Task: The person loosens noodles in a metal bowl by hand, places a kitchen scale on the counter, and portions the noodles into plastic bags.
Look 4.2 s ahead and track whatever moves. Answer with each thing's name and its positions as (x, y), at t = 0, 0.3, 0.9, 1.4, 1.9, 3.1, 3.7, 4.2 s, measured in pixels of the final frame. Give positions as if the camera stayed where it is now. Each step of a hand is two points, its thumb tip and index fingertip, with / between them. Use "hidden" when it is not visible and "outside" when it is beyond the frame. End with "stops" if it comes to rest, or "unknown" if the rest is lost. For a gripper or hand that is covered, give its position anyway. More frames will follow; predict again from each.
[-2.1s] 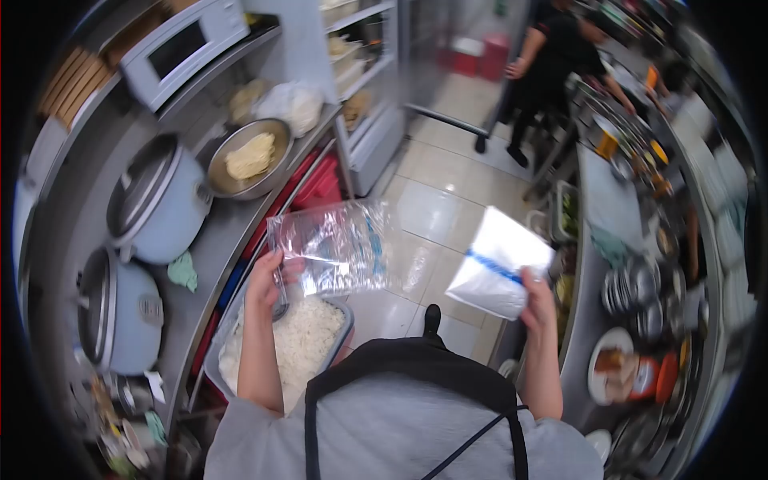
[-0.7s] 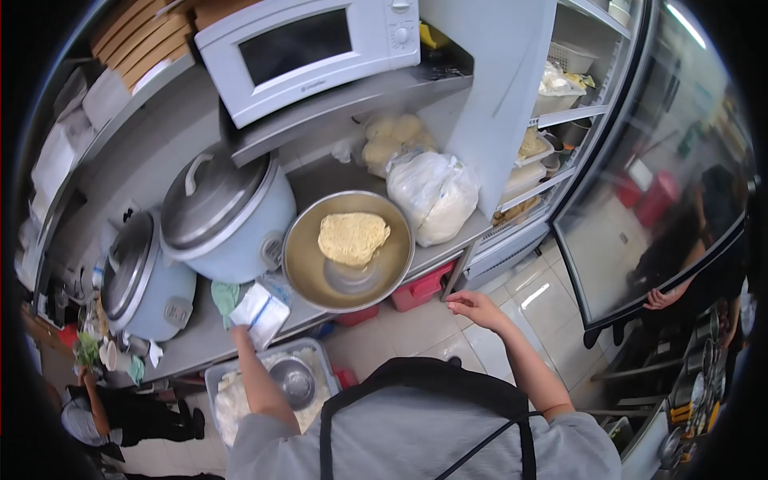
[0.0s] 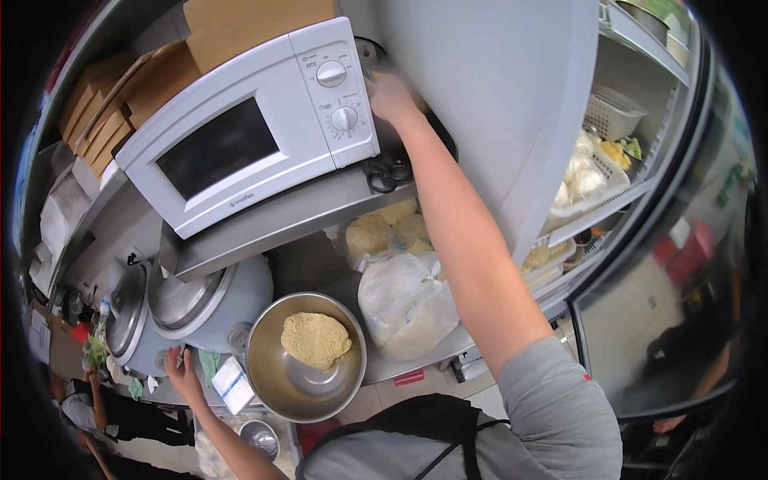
clump of yellow noodles: (316, 338) (316, 338) (316, 338) (316, 338) (316, 338) (310, 340) (319, 356) (322, 358)
left hand: (186, 353)/(177, 349) (209, 321)/(201, 307) (240, 306)/(231, 292) (216, 350)/(207, 343) (181, 387)/(177, 379) (260, 382)/(246, 369) stops
right hand: (373, 98)/(374, 95) (356, 71)/(352, 57) (358, 55)/(354, 53) (356, 45)/(353, 43) (384, 8)/(394, 11) (297, 360)/(283, 327) (296, 331)/(292, 318) (291, 354)/(290, 326)

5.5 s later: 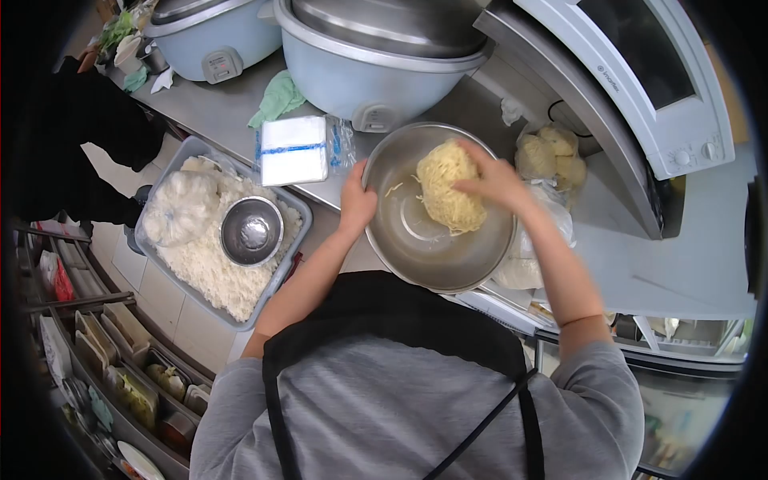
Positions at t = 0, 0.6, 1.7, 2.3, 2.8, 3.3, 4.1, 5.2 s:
clump of yellow noodles: (451, 186) (439, 193) (447, 194) (440, 187) (440, 193) (455, 198) (444, 200) (444, 200)
left hand: (367, 185)/(365, 161) (421, 168)/(427, 142) (464, 166)/(462, 151) (371, 174)/(363, 163) (381, 172)/(363, 162) (341, 188)/(334, 181) unknown
right hand: (457, 192)/(462, 138) (433, 202)/(438, 160) (440, 197)/(448, 153) (451, 171)/(472, 150) (452, 231)/(456, 174) (479, 198)/(492, 178) (348, 146)/(342, 94) (234, 94)/(230, 92)

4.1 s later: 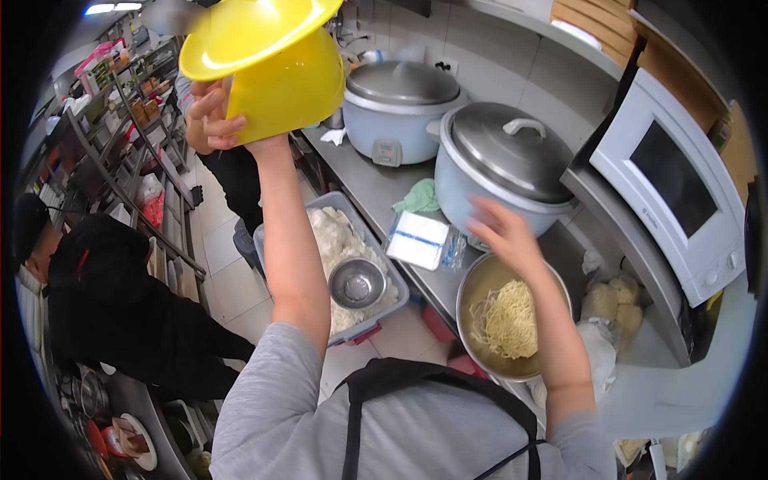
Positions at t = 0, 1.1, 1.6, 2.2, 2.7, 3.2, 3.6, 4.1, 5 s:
stack of white plastic bags with blue stripe: (419, 240) (419, 240) (419, 240) (422, 252) stops
clear plastic wrapper with blue print: (444, 246) (444, 246) (444, 246) (421, 245) (436, 248) stops
yellow kitchen scale: (274, 72) (366, 185) (372, 183) (377, 181) (377, 181) (377, 182) stops
green cloth: (419, 197) (419, 197) (426, 195) (430, 210) stops
left hand: (249, 77)/(231, 67) (340, 194)/(344, 189) (353, 199)/(349, 194) (355, 223)/(350, 221) (384, 225)/(380, 221) (357, 172)/(355, 171) (367, 162)/(367, 158) (365, 157)/(367, 152) (365, 156)/(368, 151)
right hand: (474, 227)/(477, 202) (394, 179)/(391, 175) (411, 213)/(411, 205) (436, 227)/(437, 223) (547, 312)/(547, 322) (541, 338)/(545, 332) (538, 337)/(540, 334) unknown

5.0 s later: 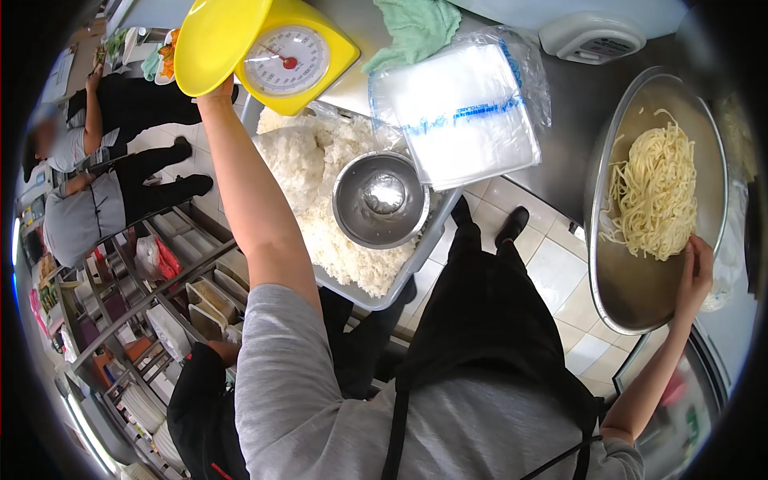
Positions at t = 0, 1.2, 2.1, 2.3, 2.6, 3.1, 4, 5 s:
stack of white plastic bags with blue stripe: (462, 115) (462, 115) (460, 116) (462, 125) (472, 174) (462, 184) (468, 84) (567, 157)
clear plastic wrapper with blue print: (478, 90) (478, 90) (480, 93) (467, 98) (476, 104) (514, 127) (522, 152) (495, 181)
yellow kitchen scale: (275, 53) (266, 48) (275, 43) (292, 42) stops
green cloth: (414, 30) (414, 30) (414, 30) (414, 30) (414, 30) (414, 30) (414, 30) (419, 6)
left hand: (208, 37)/(209, 23) (196, 60)/(219, 28) (225, 48)/(233, 41) (243, 44)/(247, 36) (241, 60)/(252, 56) (444, 184)/(430, 162) (438, 89)/(419, 71) (420, 35)/(419, 28)
right hand: (692, 247)/(693, 237) (704, 254)/(706, 245) (514, 102)/(501, 78) (513, 105)/(504, 85) (546, 105)/(545, 95) (504, 226)/(503, 192) (588, 115)/(578, 103) (554, 185)/(551, 143)

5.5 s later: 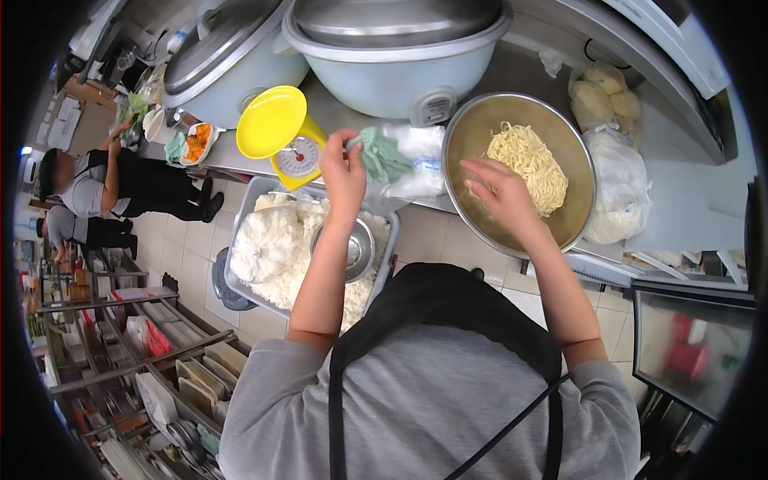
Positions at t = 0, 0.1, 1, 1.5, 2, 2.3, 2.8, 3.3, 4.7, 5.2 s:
stack of white plastic bags with blue stripe: (418, 162) (418, 162) (418, 162) (418, 162) (418, 162) (418, 162) (418, 162) (418, 162) (380, 158) (380, 160)
green cloth: (380, 155) (388, 167) (376, 169) (410, 177) stops
single clear plastic bag: hidden hidden hidden hidden hidden (367, 142) (366, 141) (358, 170) (316, 217) (385, 230)
left hand: (358, 144)/(353, 135) (367, 156)/(361, 147) (376, 152)/(372, 145) (365, 149)/(360, 141) (366, 138)/(343, 132) (363, 143)/(344, 137) (361, 137)/(354, 130) (347, 132)/(343, 122) (289, 217)/(288, 217) (341, 204)/(330, 191)
right hand: (469, 189)/(466, 170) (465, 195)/(464, 176) (477, 207)/(476, 191) (469, 206)/(468, 189) (446, 210)/(444, 194) (446, 212)/(444, 195) (431, 209)/(429, 193) (380, 204)/(376, 187) (386, 171)/(379, 159) (426, 191)/(433, 193)

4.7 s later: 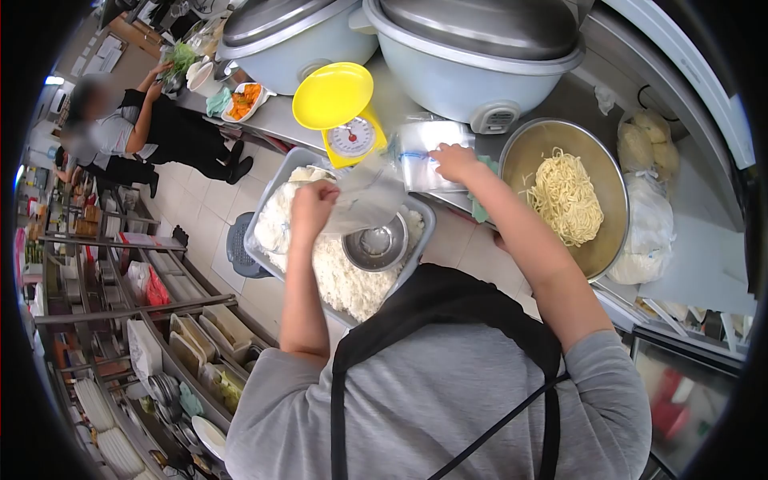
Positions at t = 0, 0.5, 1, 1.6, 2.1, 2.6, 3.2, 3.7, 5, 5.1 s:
clump of yellow noodles: (565, 198) (565, 198) (565, 198) (572, 197) (577, 206) (574, 207) (591, 217) (600, 210) (602, 203) (597, 213)
single clear plastic bag: (364, 199) (439, 226) (589, 209) (483, 166) stops
left hand: (336, 193)/(334, 193) (403, 191)/(393, 176) (580, 188)/(580, 185) (523, 187)/(528, 173) (521, 186)/(526, 181) (520, 189)/(524, 186) stops
right hand: (438, 170)/(432, 156) (486, 198)/(491, 201) (597, 204)/(605, 214) (563, 210)/(563, 177) (568, 204)/(581, 160) (592, 208)/(592, 175) (621, 181)/(615, 163) (628, 174)/(625, 161) (628, 178)/(620, 160) (624, 182)/(619, 164)

